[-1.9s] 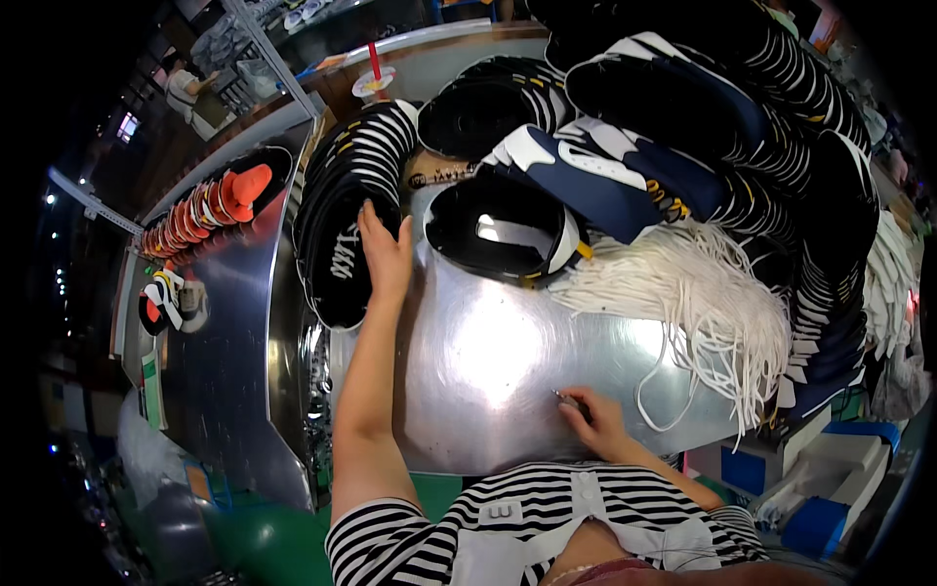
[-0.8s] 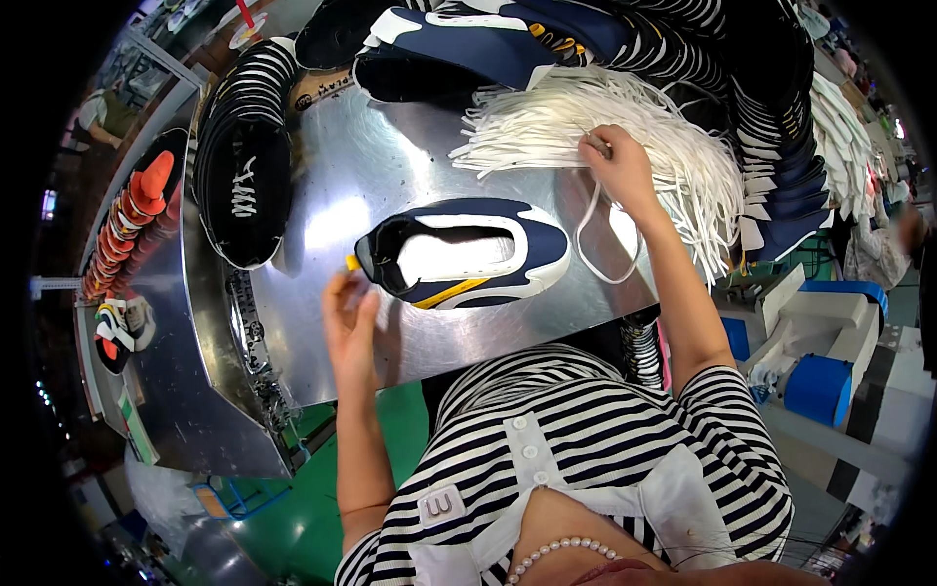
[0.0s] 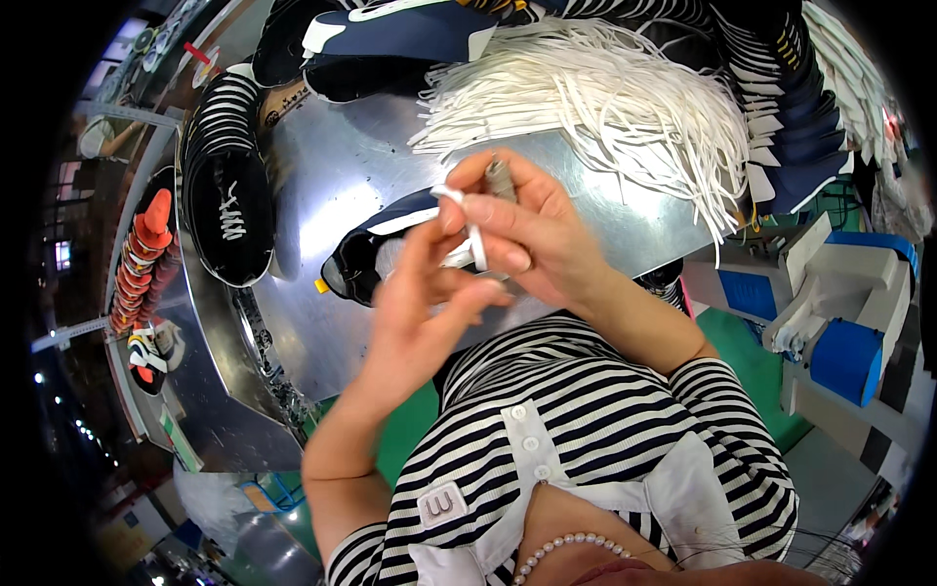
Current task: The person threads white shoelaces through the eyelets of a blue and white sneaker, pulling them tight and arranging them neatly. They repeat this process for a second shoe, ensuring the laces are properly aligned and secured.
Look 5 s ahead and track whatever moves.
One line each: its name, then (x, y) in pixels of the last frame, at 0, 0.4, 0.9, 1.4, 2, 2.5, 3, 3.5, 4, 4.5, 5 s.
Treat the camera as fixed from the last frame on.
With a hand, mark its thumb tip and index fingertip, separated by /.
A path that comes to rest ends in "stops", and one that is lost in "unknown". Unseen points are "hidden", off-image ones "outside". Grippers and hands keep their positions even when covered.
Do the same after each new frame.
navy and white sneaker upper: (392, 246) (392, 246) (413, 267) (402, 233) (403, 245) (410, 247) (413, 265) (406, 236) (352, 202) (403, 236) (420, 239)
white shoelace: (471, 234) (541, 249) (472, 294) (459, 280) (464, 285) (459, 287) (473, 317) (485, 303) (448, 230) (469, 245) (469, 232)
small lacing awl: (499, 180) (581, 178) (486, 191) (490, 244) (505, 262) (519, 234) (536, 196) (527, 144) (525, 295) (501, 213) (465, 184)
left hand: (492, 269)/(486, 238) (514, 336)/(516, 318) (416, 202)/(457, 236) (417, 220)/(452, 223) (435, 227)/(460, 234) (452, 238)/(464, 230) (439, 244)/(468, 253) (443, 280)/(427, 247) (386, 234)/(372, 216) (432, 261)/(420, 238) (450, 220)/(442, 225)
right hand: (478, 198)/(457, 177) (552, 184)/(536, 164) (455, 205)/(449, 196) (462, 255)/(457, 241) (484, 272)/(482, 256) (491, 237)/(491, 228) (509, 217)/(513, 187) (493, 162)/(499, 143) (515, 314)/(527, 305) (473, 238)/(475, 222) (443, 196)/(444, 170)

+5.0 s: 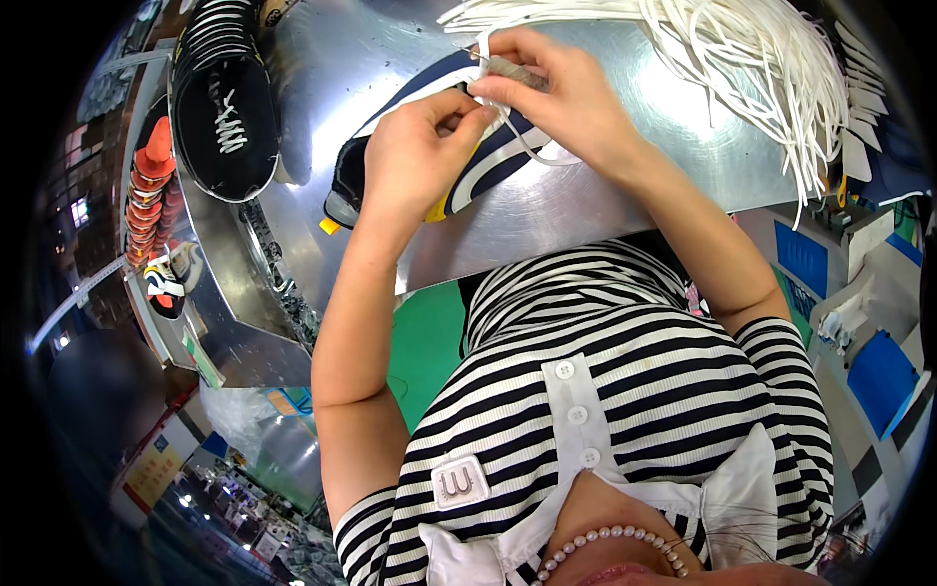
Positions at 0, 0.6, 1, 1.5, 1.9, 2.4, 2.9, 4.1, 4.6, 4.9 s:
navy and white sneaker upper: (447, 135) (462, 121) (454, 143) (448, 149) (463, 149) (465, 146) (493, 120) (468, 127) stops
white shoelace: (515, 129) (504, 112) (577, 162) (562, 179) (563, 188) (523, 180) (423, 135) (557, 171) stops
small lacing awl: (511, 69) (607, 47) (670, 42) (589, 73) (591, 88) (594, 88) (639, 79) (547, 110) (566, 114) (556, 116)
left hand: (490, 112)/(479, 118) (498, 135)/(491, 114) (487, 184)/(493, 165) (490, 151)/(490, 149) (485, 138)/(481, 128) (387, 170)/(378, 166) (289, 208)/(289, 198) (505, 114)/(501, 112) (506, 124)/(506, 125) (506, 130)/(500, 119)
right hand: (480, 81)/(484, 51) (532, 131)/(537, 112) (620, 63)/(630, 36) (536, 87)/(561, 57) (546, 99)/(568, 84) (539, 102)/(561, 81) (602, 86)/(622, 68) (524, 123)/(533, 84) (535, 130)/(541, 94) (526, 128)/(536, 95)

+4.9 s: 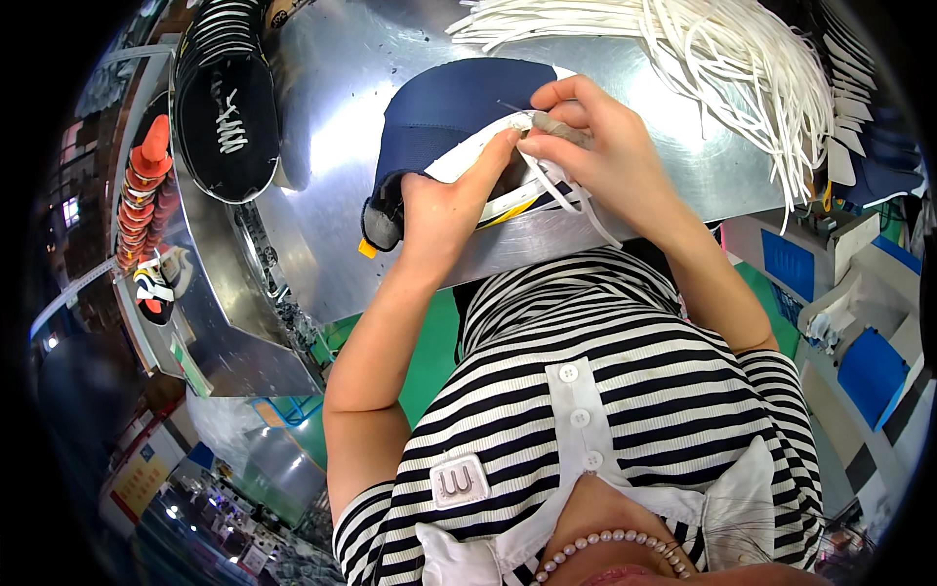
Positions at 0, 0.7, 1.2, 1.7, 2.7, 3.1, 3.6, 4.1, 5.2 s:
navy and white sneaker upper: (468, 139) (485, 143) (483, 159) (492, 159) (500, 160) (485, 160) (503, 172) (478, 182) (491, 149)
white shoelace: (556, 183) (556, 182) (556, 184) (545, 179) (543, 182) (548, 221) (544, 175) (524, 192) (529, 146)
small lacing awl: (558, 127) hidden hidden (574, 68) (546, 146) (532, 184) (648, 45) (563, 154) (639, 164)
left hand: (510, 140)/(504, 129) (506, 144)/(515, 165) (510, 161)/(510, 139) (503, 211)/(497, 203) (536, 205)/(527, 185) (523, 206)/(503, 197) (527, 223)/(495, 197) (489, 170)/(451, 145) (504, 214)/(454, 160)
right hand: (530, 138)/(539, 107) (547, 125)/(556, 124) (518, 96)/(525, 78) (563, 73)/(551, 49) (544, 189)/(557, 165) (525, 201)/(510, 180) (574, 70)/(547, 40) (519, 157)/(521, 134) (598, 165)/(597, 161)

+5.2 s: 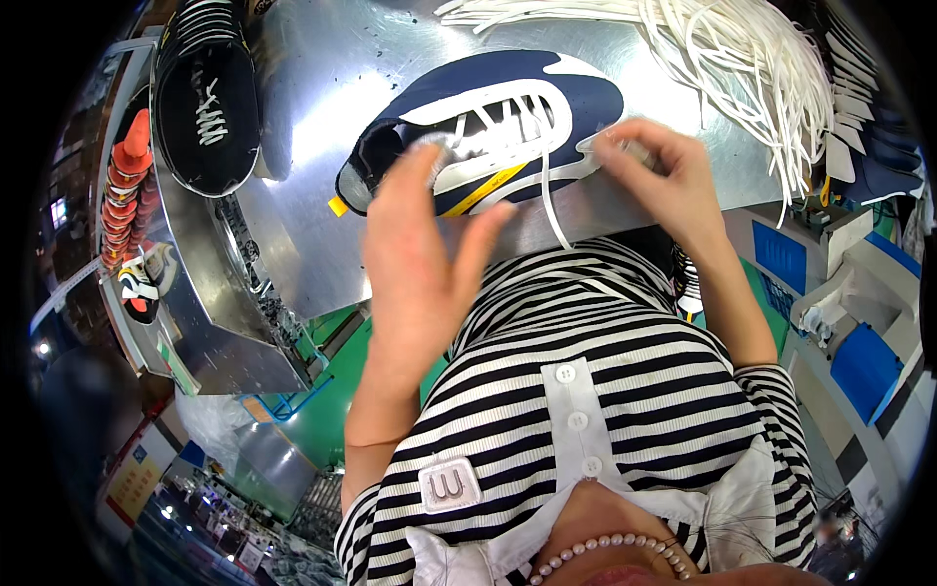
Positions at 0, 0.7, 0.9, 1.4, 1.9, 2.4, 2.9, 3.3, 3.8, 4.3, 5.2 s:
navy and white sneaker upper: (483, 132) (499, 111) (485, 113) (497, 109) (495, 123) (471, 124) (500, 136) (474, 148) (471, 144) (466, 142) (478, 155)
white shoelace: (524, 129) (548, 109) (543, 107) (554, 101) (538, 109) (518, 157) (559, 147) (517, 147) (525, 145) (518, 146) (517, 172)
small lacing awl: (638, 151) (605, 122) (592, 91) (619, 158) hidden hidden hidden (543, 89) (544, 87) (571, 112) (568, 90)
left hand: (496, 201)/(443, 143) (517, 157)/(518, 110) (532, 159)/(512, 114) (544, 140)/(506, 127) (541, 158)/(517, 144) (513, 177)/(511, 170) (527, 182)/(522, 173) (491, 128)/(436, 98) (499, 130)/(446, 101) (492, 130)/(448, 103) (484, 167)/(454, 109)
right hand: (596, 151)/(594, 147) (558, 132)/(558, 114) (547, 87)/(553, 71) (588, 145)/(595, 135) (546, 137)/(555, 134) (541, 161)/(529, 142) outside (505, 112)/(507, 107) (520, 88)/(521, 79) (537, 118)/(545, 116) (537, 92)/(535, 82)

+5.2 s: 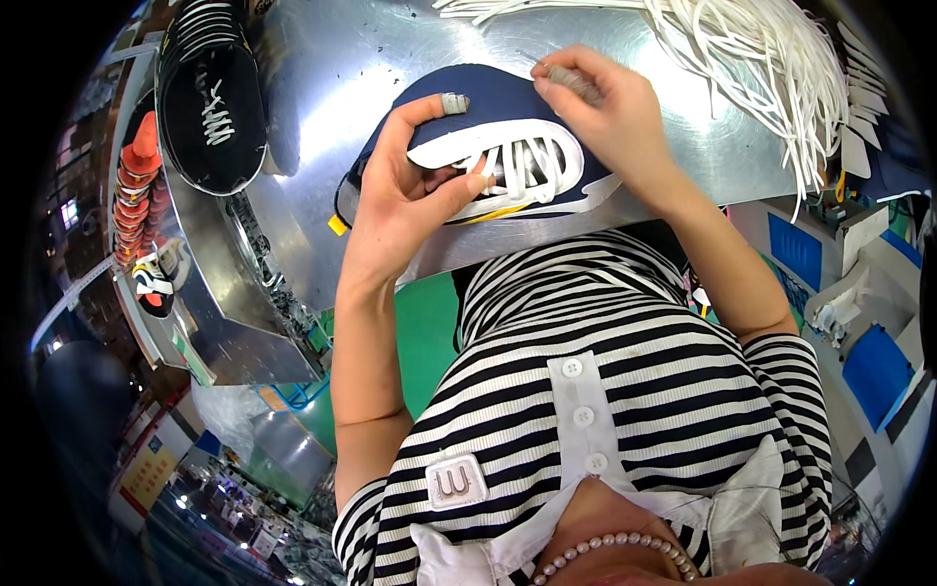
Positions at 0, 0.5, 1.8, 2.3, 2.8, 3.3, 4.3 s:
navy and white sneaker upper: (480, 149) (477, 152) (486, 139) (487, 131) (486, 126) (497, 147) (510, 194)
white shoelace: (520, 167) (511, 166) (522, 125) (517, 123) (513, 109) (532, 141) (549, 205)
small lacing awl: (572, 82) (523, 148) (575, 165) (567, 163) (577, 113) (585, 71) (691, 59)
left hand: (486, 162)/(455, 104) (495, 157)/(465, 106) (491, 172)/(476, 154) (508, 168)/(482, 148) (521, 175)/(514, 155) (514, 208)/(494, 205) (518, 241)/(503, 210)
right hand: (541, 84)/(538, 74) (520, 158)/(506, 142) (530, 174)/(536, 175) (533, 169)/(546, 149) (520, 152)/(529, 152) (557, 74)/(559, 63) (667, 68)/(660, 63)

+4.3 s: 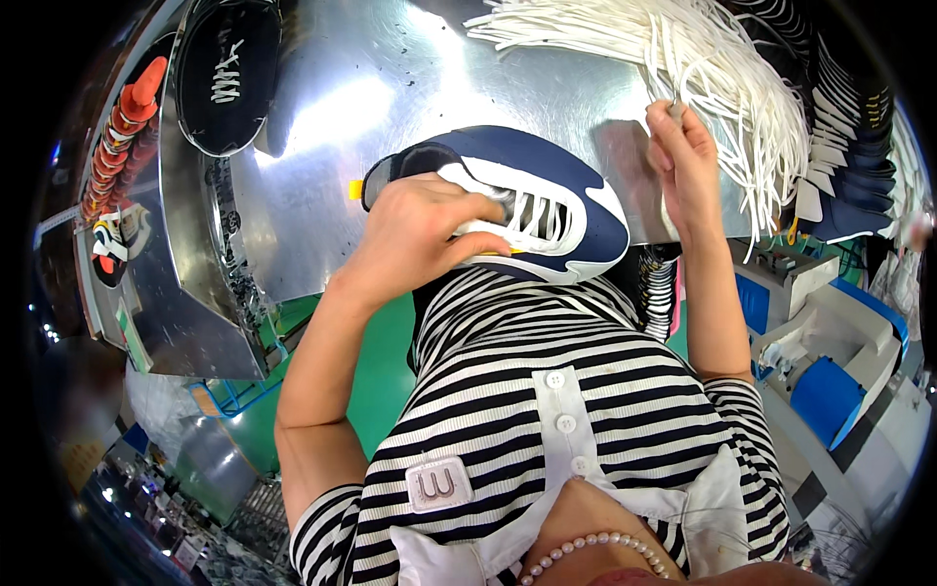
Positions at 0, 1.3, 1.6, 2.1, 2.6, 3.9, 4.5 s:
navy and white sneaker upper: (501, 202) (536, 238) (546, 226) (526, 199) (506, 200) (219, 82) (227, 65)
white shoelace: (534, 217) (561, 277) (572, 255) (548, 214) (538, 230) (219, 93) hidden
small lacing awl: (675, 111) hidden hidden (643, 165) (643, 171) (558, 121) (597, 134)
left hand: (500, 246)/(491, 216) (506, 311)/(496, 273) (516, 283)/(502, 251) (504, 219)/(502, 196) (501, 237)/(485, 232) (257, 67)/(244, 51) outside
right hand: (654, 116)/(648, 111) (571, 270)/(541, 238) (579, 266)/(552, 234) (613, 170)/(594, 151) (612, 176)/(595, 158) (542, 121)/(541, 110) (577, 129)/(576, 116)

